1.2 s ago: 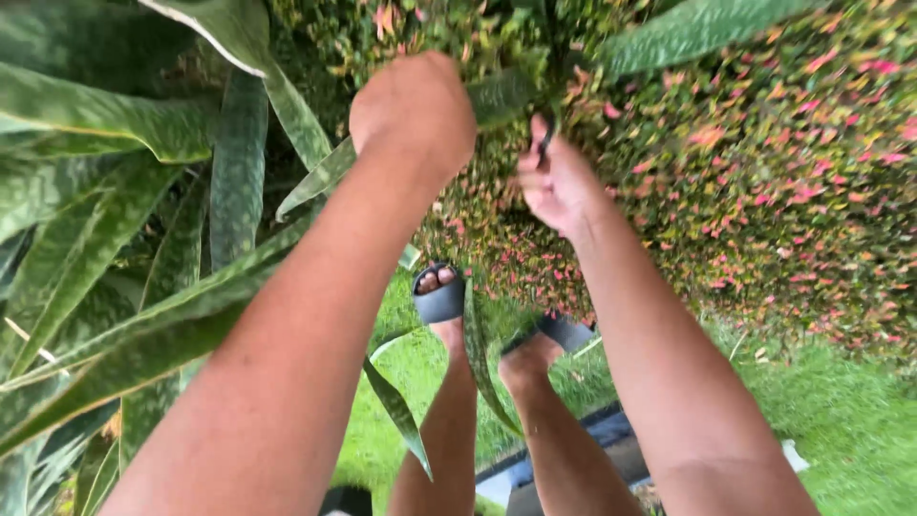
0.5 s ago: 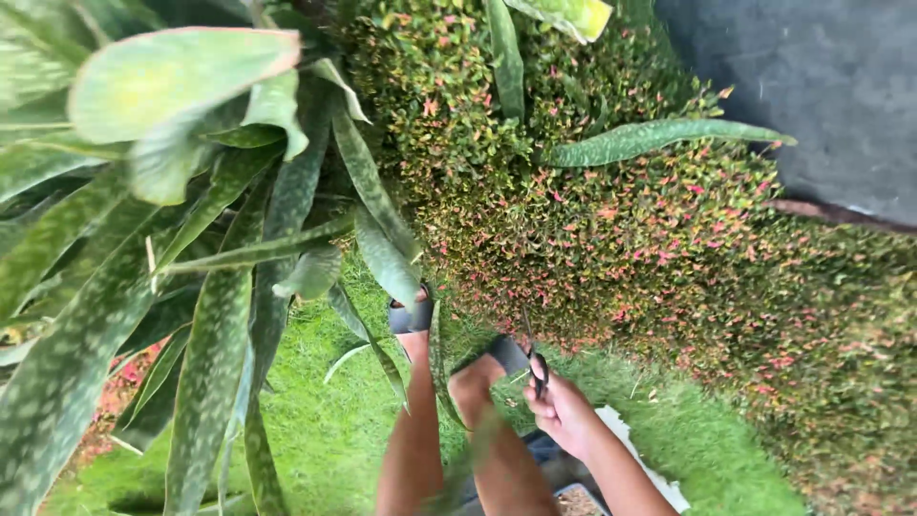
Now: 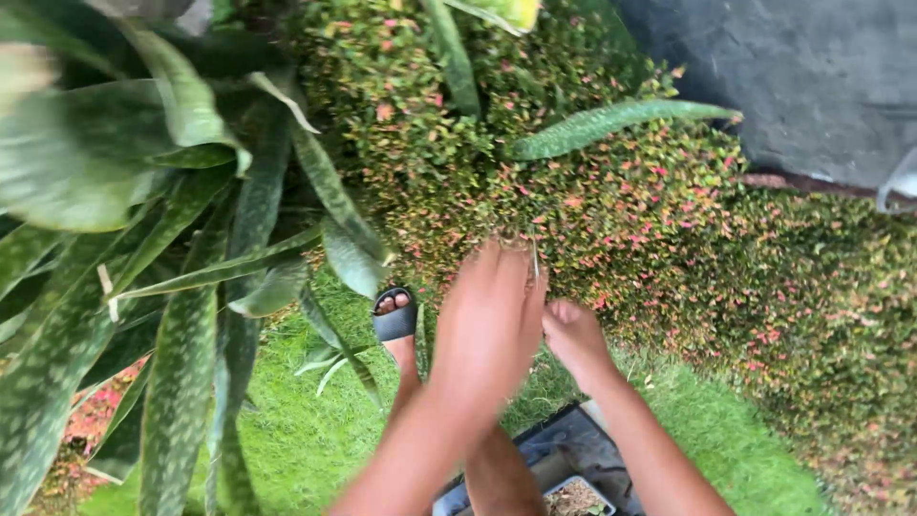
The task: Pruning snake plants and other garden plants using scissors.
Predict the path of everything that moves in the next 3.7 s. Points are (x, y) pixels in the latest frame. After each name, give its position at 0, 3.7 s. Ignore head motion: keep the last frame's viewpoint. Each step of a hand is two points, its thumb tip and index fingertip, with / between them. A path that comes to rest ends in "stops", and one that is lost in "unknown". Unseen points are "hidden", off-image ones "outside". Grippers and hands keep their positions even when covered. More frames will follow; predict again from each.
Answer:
black-handled scissors: (536, 272) (517, 182)
left hand: (492, 262)/(481, 247) (498, 93)/(496, 84)
right hand: (538, 307)/(539, 324) (521, 209)/(552, 185)

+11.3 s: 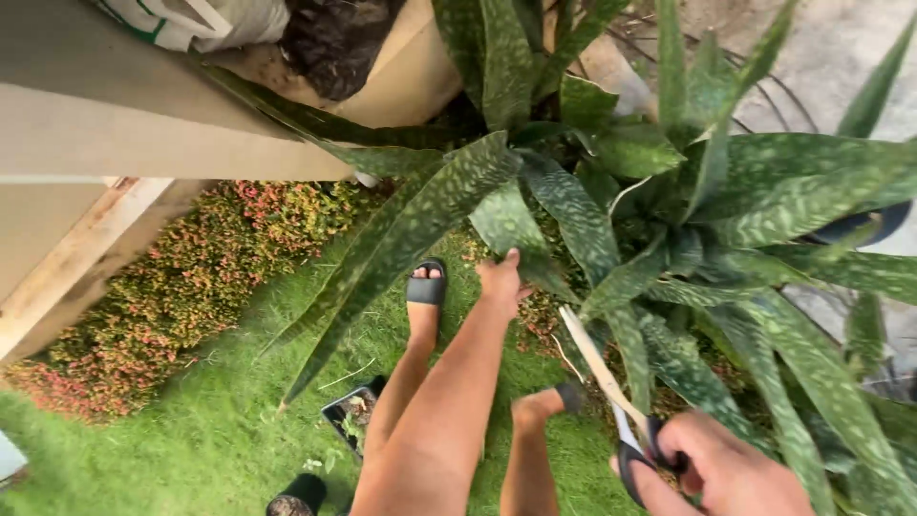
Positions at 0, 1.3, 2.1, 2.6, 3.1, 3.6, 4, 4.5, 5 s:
black-handled scissors: (619, 404) (498, 281) (488, 237) (485, 228) (487, 219) (484, 211) (480, 216) (516, 476) outside
broad mottled snake plant leaf: (351, 269) (404, 258) (387, 241) (380, 242) (384, 255) (388, 261) (375, 308) (365, 376) (420, 359)
left hand: (513, 246)/(491, 256) (403, 244)/(405, 237) (411, 238)/(404, 247) (415, 239)/(409, 237) (426, 242)/(421, 244) (434, 245)/(429, 246) (410, 293)/(401, 289) (381, 393)/(367, 386) (403, 457)/(366, 414)
right hand: (625, 467)/(660, 459) (499, 274)/(499, 297) (498, 238)/(493, 259) (492, 238)/(495, 253) (480, 220)/(491, 241) (479, 204)/(489, 228) (471, 227)/(490, 248) (510, 495)/(533, 513) outside

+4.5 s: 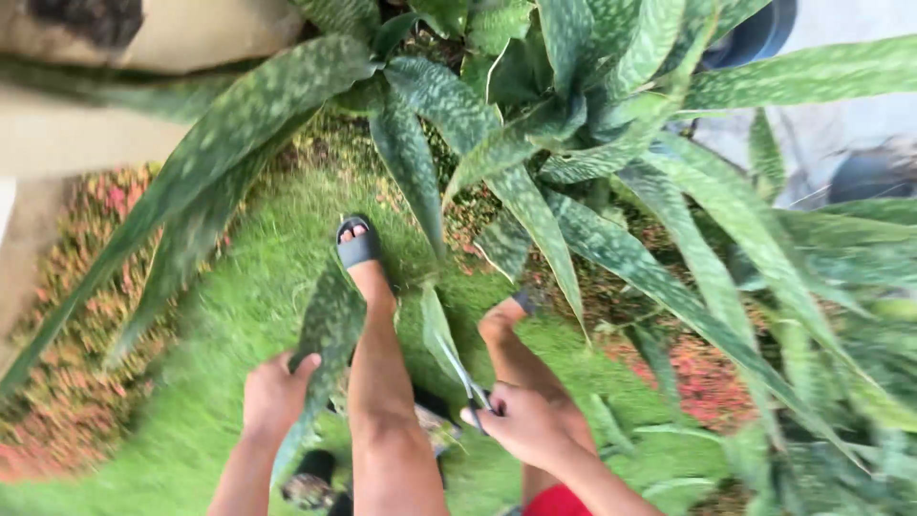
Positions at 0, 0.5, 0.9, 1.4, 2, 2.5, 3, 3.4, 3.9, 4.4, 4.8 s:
black-handled scissors: (473, 390) (544, 426) (569, 496) (660, 514) (675, 471) (673, 491) (654, 514) outside outside outside outside
broad mottled snake plant leaf: (321, 344) (375, 310) (400, 278) stops
thin green weed sprig: hidden hidden hidden (634, 299) (634, 299) (634, 299) (634, 299) (634, 299) (634, 283) (582, 277) (582, 274)
left hand: (320, 355)/(307, 353) (363, 407)/(311, 379) (445, 488)/(438, 480) (522, 482)/(519, 476) (680, 266)/(688, 302) (630, 332)/(618, 350) (613, 347)/(622, 363) (605, 389)/(603, 396) (701, 371)/(685, 370) (663, 320)/(651, 313) (649, 317)/(638, 312)
right hand: (470, 409)/(497, 418) (545, 463)/(573, 470) outside outside (675, 505)/outside outside outside outside unknown

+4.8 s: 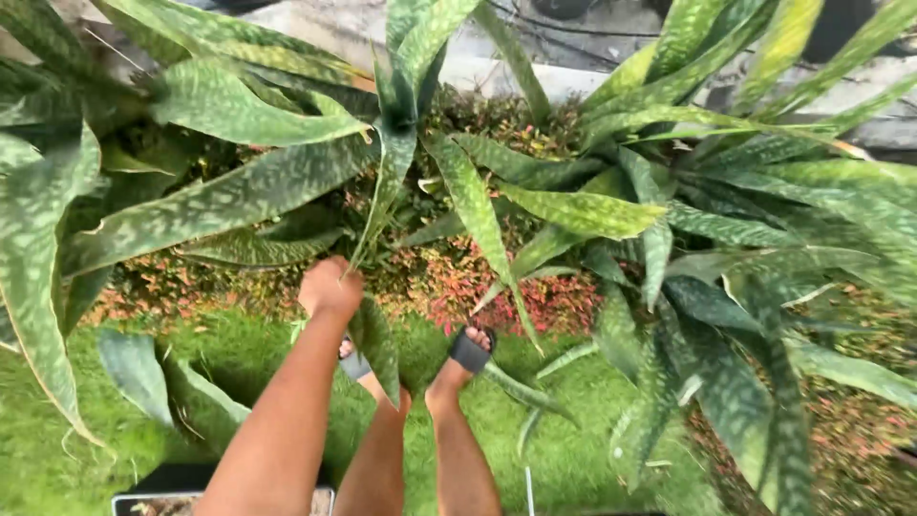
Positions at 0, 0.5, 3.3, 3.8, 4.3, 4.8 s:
black-handled scissors: (530, 494) (511, 473) hidden outside outside outside
thin green weed sprig: (367, 252) (400, 351) hidden hidden hidden hidden
left hand: (354, 272)/(345, 272) (324, 428)/(319, 428) unknown
right hand: (520, 468)/(520, 481) (429, 372)/(432, 384) unknown

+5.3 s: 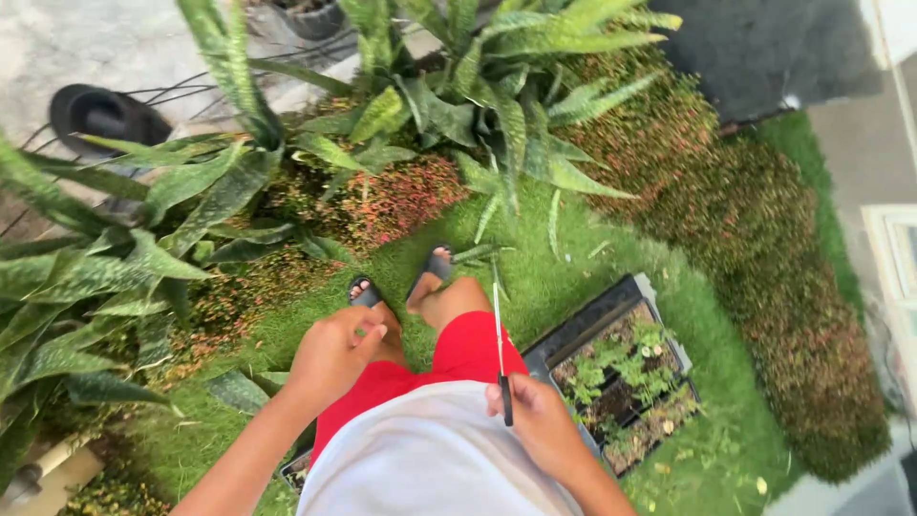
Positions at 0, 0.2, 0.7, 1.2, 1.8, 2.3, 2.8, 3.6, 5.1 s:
black-handled scissors: (502, 358) (516, 349) (644, 282) (733, 243) (714, 237) (598, 191) (604, 163) (558, 129) (608, 61)
left hand: (382, 330)/(377, 319) (410, 319)/(404, 308) (549, 279)/(539, 271) (676, 275)/(661, 270) (596, 256)/(579, 260) (558, 186)/(556, 200) (516, 118)/(531, 124) (520, 136)/(533, 140) (499, 160)/(487, 166)
right hand: (490, 392)/(493, 409) (507, 385)/(510, 401) (643, 311)/(657, 323) (739, 265)/(740, 283) (713, 253)/(713, 274) (607, 179)/(587, 190) (600, 171)/(588, 179) (548, 134)/(552, 141) (621, 74)/(625, 95)

